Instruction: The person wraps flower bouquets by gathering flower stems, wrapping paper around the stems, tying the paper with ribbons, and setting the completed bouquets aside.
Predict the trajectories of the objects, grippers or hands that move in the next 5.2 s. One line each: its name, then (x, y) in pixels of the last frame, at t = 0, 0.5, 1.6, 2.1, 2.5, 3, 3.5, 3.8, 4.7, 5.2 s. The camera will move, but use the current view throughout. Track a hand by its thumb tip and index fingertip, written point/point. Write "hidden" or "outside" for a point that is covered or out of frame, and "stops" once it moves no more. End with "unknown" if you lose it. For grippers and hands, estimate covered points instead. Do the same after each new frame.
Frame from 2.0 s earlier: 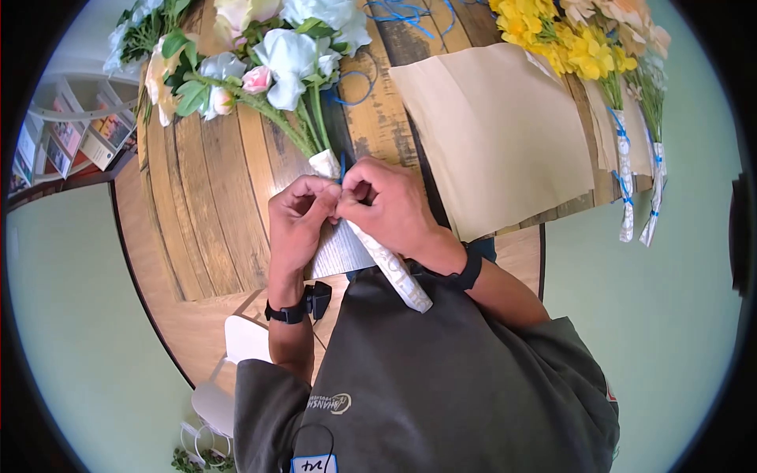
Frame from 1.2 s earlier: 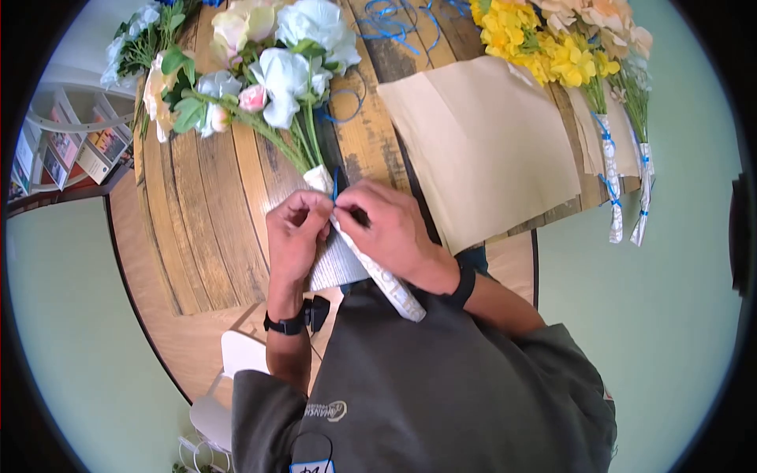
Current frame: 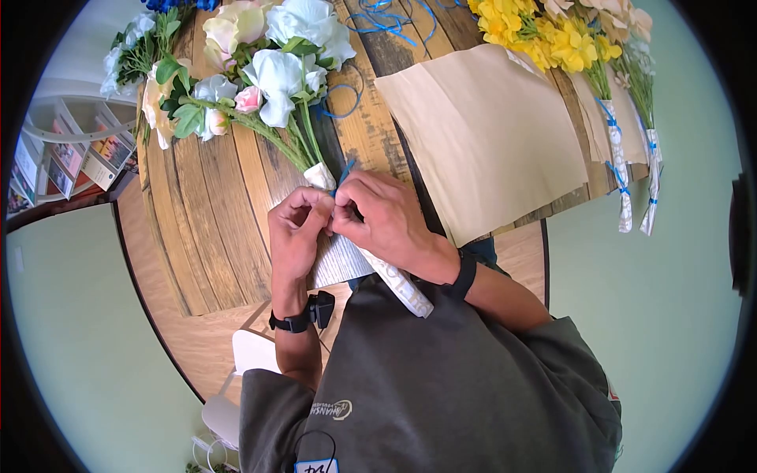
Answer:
pale blue and pink bouquet with white-wrapped stems: (300, 140) (298, 139) (273, 126) (170, 30) (155, 3) outside (146, 29) (162, 35) (77, 83) (78, 108)
short blue ribbon: (341, 183) (329, 198) (303, 186) (225, 95) (237, 75) (278, 34) (209, 93) (208, 92) (92, 103) (79, 110)
long blue ribbon: (341, 97) (341, 97) (341, 97) (341, 97) (341, 97) (341, 97) (341, 97) (341, 97) (325, 91) outside
left hand: (327, 198)/(331, 202) (316, 196)/(317, 200) (325, 149)/(319, 161) (247, 50)/(231, 42) (302, 52)/(301, 77) (309, 17)/(340, 52) (243, 57)/(271, 75) (262, 85)/(266, 82) (125, 100)/(143, 106) (107, 105)/(126, 109)
right hand: (342, 210)/(351, 204) (349, 206)/(358, 200) (358, 267)/(358, 223) (331, 249)/(342, 233) (322, 193)/(324, 171) (367, 239)/(368, 238) (307, 236)/(320, 245) (283, 225)/(294, 220) (335, 106)/(332, 90) outside

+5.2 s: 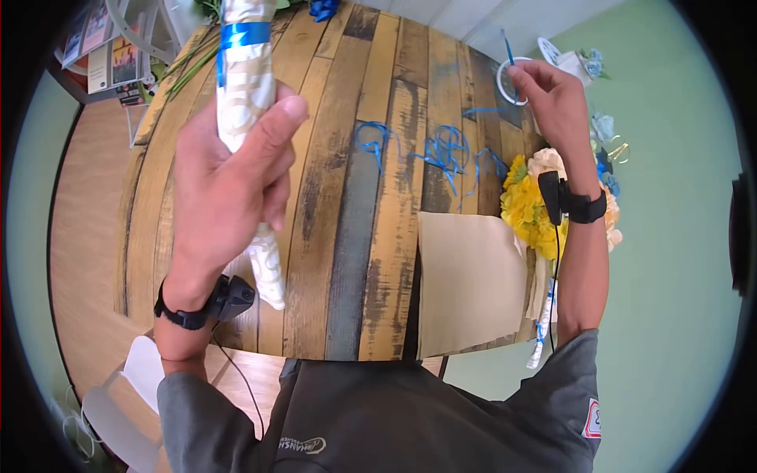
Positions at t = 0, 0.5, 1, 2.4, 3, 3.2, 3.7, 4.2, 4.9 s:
pale blue and pink bouquet with white-wrapped stems: (246, 30) (226, 2) outside outside (219, 16) (197, 32) (90, 46) (108, 44) outside
short blue ribbon: (244, 35) (224, 26) (216, 24) (248, 32) (218, 41) (197, 42) (87, 49) (101, 33) (237, 32)
long blue ribbon: (509, 65) (592, 70) (521, 87) (558, 26) (362, 168) (342, 136) (236, 76) (229, 112) (327, 129)
tangled blue ribbon: (450, 154) (450, 154) (450, 154) (450, 154) (450, 154) (450, 154) (470, 145) (462, 155) (466, 143)
left hand: (301, 97)/(295, 116) (279, 84)/(278, 106) (277, 79)/(273, 98) (294, 91)/(295, 105) (281, 97)/(295, 131) (257, 82)/(264, 105) (126, 72)/(159, 39) (138, 64)/(151, 68) (303, 99)/(300, 117)
right hand: (512, 73)/(511, 74) (607, 51)/(591, 50) (524, 84)/(522, 91) (564, 33)/(543, 37) (320, 155)/(333, 157) (345, 170)/(355, 176) (488, 139)/(498, 153) (444, 201)/(452, 190) (397, 111)/(391, 85)

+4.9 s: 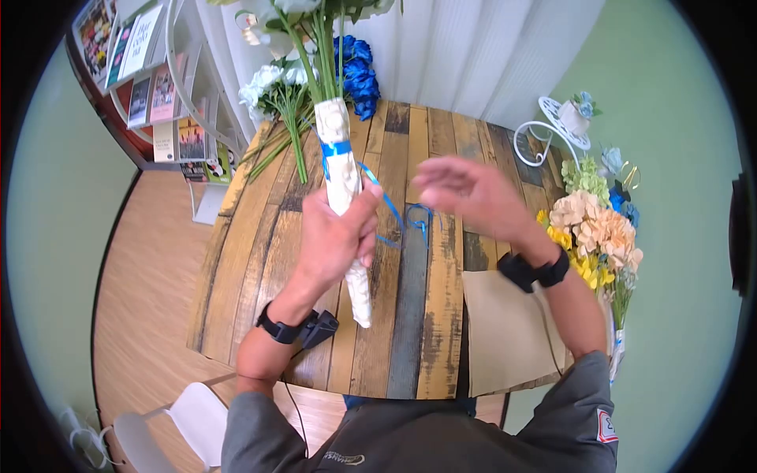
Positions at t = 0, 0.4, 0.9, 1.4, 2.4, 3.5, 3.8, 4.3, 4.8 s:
pale blue and pink bouquet with white-wrapped stems: (329, 101) (362, 118) (405, 149) (373, 138) (377, 163) (409, 185) (427, 208) (420, 220) (431, 226)
short blue ribbon: (336, 149) (371, 184) (401, 191) (370, 176) (375, 149) (409, 171) (417, 196) (409, 203) (421, 213)
long blue ribbon: (390, 207) (432, 263) (447, 292) (492, 313) (509, 319) (508, 324) stops
left hand: (378, 189)/(376, 200) (419, 229)/(411, 226) (419, 224)/(419, 225) (396, 212)/(395, 208) (393, 190)/(395, 182) (437, 217)/(432, 215) (452, 233)/(447, 231) (450, 233)/(443, 233) (459, 244)/(453, 245)
right hand: (429, 192)/(425, 176) (445, 305)/(447, 308) (482, 326)/(488, 329) (521, 318)/(520, 308) (559, 319)/(558, 307) (541, 303)/(543, 303) (542, 299)/(542, 291) (541, 303)/(540, 297) (539, 301)/(542, 298)

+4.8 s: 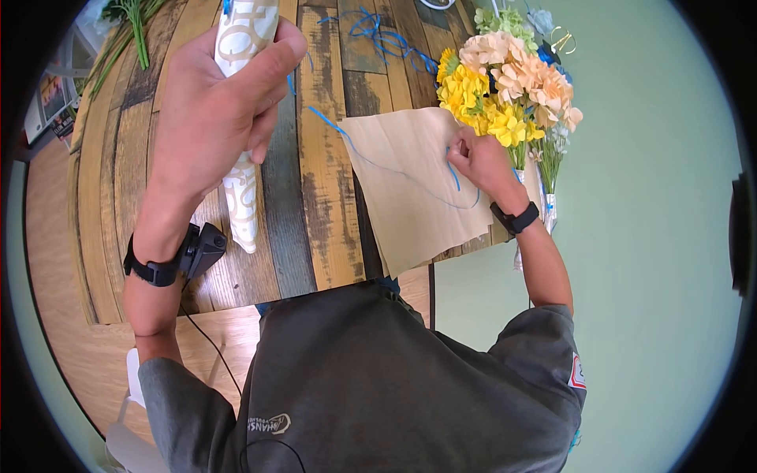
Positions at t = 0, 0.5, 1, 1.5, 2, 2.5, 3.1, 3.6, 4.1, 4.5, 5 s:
pale blue and pink bouquet with white-wrapped stems: (248, 24) (253, 26) outside outside outside outside outside outside (190, 38) (129, 129) (122, 166)
short blue ribbon: (227, 7) (242, 10) (308, 6) outside outside outside (283, 1) outside (191, 83) (147, 150) (129, 169)
long blue ribbon: (420, 186) (422, 185) (425, 192) (347, 131) (335, 99) (313, 81) (313, 48) (310, 45) (258, 112) (265, 182) (364, 159)
left hand: (299, 40)/(297, 51) (314, 49)/(309, 66) (351, 83)/(339, 82) (342, 73)/(331, 78) (280, 23)/(274, 40) (310, 42)/(304, 57) (305, 52)/(298, 59) (297, 52)/(290, 59) (231, 124)/(234, 135) (195, 152)/(199, 155) (179, 162)/(185, 162)
right hand: (454, 149)/(458, 146) (459, 156)/(460, 159) (445, 145)/(454, 143) (351, 65)/(369, 63) (332, 58)/(344, 53) (318, 50)/(335, 39) (326, 53)/(312, 38) (325, 48)/(318, 52) (284, 102)/(286, 107) (276, 172)/(285, 173) (265, 218)/(276, 221)

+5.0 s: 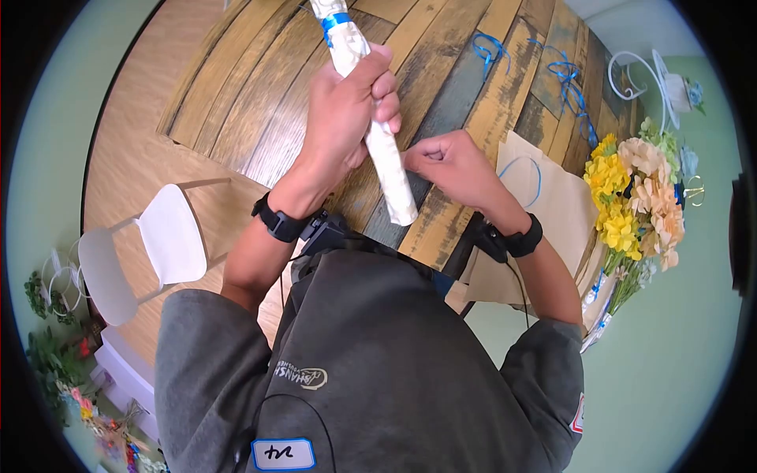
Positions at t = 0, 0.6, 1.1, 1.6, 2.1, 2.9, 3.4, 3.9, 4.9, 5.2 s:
pale blue and pink bouquet with white-wrapped stems: (331, 14) (346, 16) (351, 20) (359, 40) (352, 52) (346, 66) (349, 66) (350, 67) (354, 48) (356, 57)
short blue ribbon: (336, 21) (354, 39) (362, 52) (365, 67) (357, 79) (347, 87) (350, 87) stops
long blue ribbon: (520, 171) (421, 176) (479, 189) (465, 185) (467, 188) (392, 204) (384, 207) (381, 207) (374, 200) (380, 197)
left hand: (388, 52)/(388, 58) (396, 64)/(396, 76) (400, 80)/(401, 94) (359, 144)/(366, 128) (346, 205)/(358, 189) (359, 211)/(370, 191) (366, 213)/(379, 183) (364, 213)/(378, 182) (379, 207)/(361, 160) (382, 206)/(343, 153)
right hand: (408, 157)/(412, 167) (404, 144)/(385, 168) (386, 168)/(375, 185) (379, 172)/(371, 190) (370, 183)/(364, 202) (386, 210)/(390, 199) (373, 221)/(389, 204) (371, 217)/(387, 218) (388, 204)/(390, 220) (400, 198)/(407, 214)

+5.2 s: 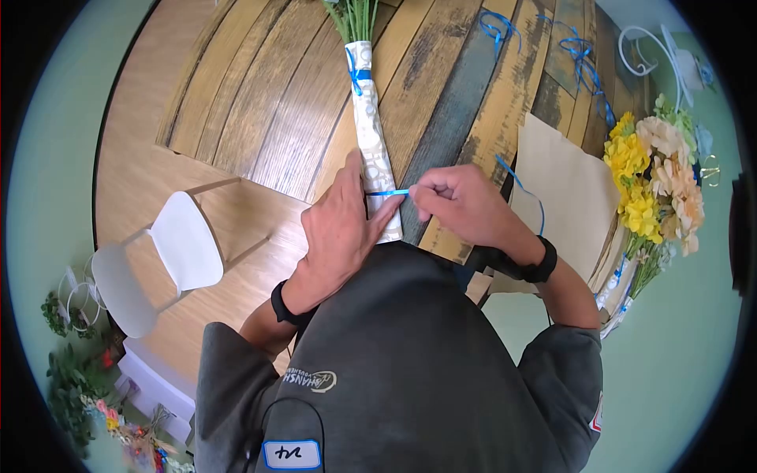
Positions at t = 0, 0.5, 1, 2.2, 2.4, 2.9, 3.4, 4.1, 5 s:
pale blue and pink bouquet with white-wrapped stems: (357, 45) (366, 44) (368, 40) (353, 41) (335, 45) (315, 53) (278, 87) (283, 72) (295, 59)
short blue ribbon: (360, 76) (368, 76) (369, 71) (355, 75) (344, 75) (338, 79) (318, 101) (312, 97) (312, 89)
long blue ribbon: (396, 193) (406, 193) (422, 190) (427, 192) (437, 182) (452, 175) (466, 165) (437, 198) (470, 196)
left hand: (399, 202)/(353, 148) (368, 193)/(349, 138) (372, 183)/(401, 167) (382, 208)/(384, 172) (396, 197)/(391, 165) (419, 192)/(412, 164) (425, 172)/(419, 149) (400, 210)/(387, 186) (343, 216)/(350, 194)
right hand: (418, 193)/(427, 209) (427, 197)/(437, 202) (441, 197)/(447, 199) (459, 168)/(458, 176) (474, 171)/(470, 175) (494, 186)/(491, 192) (507, 162)/(500, 167) (423, 221)/(414, 193) (348, 227)/(356, 232)

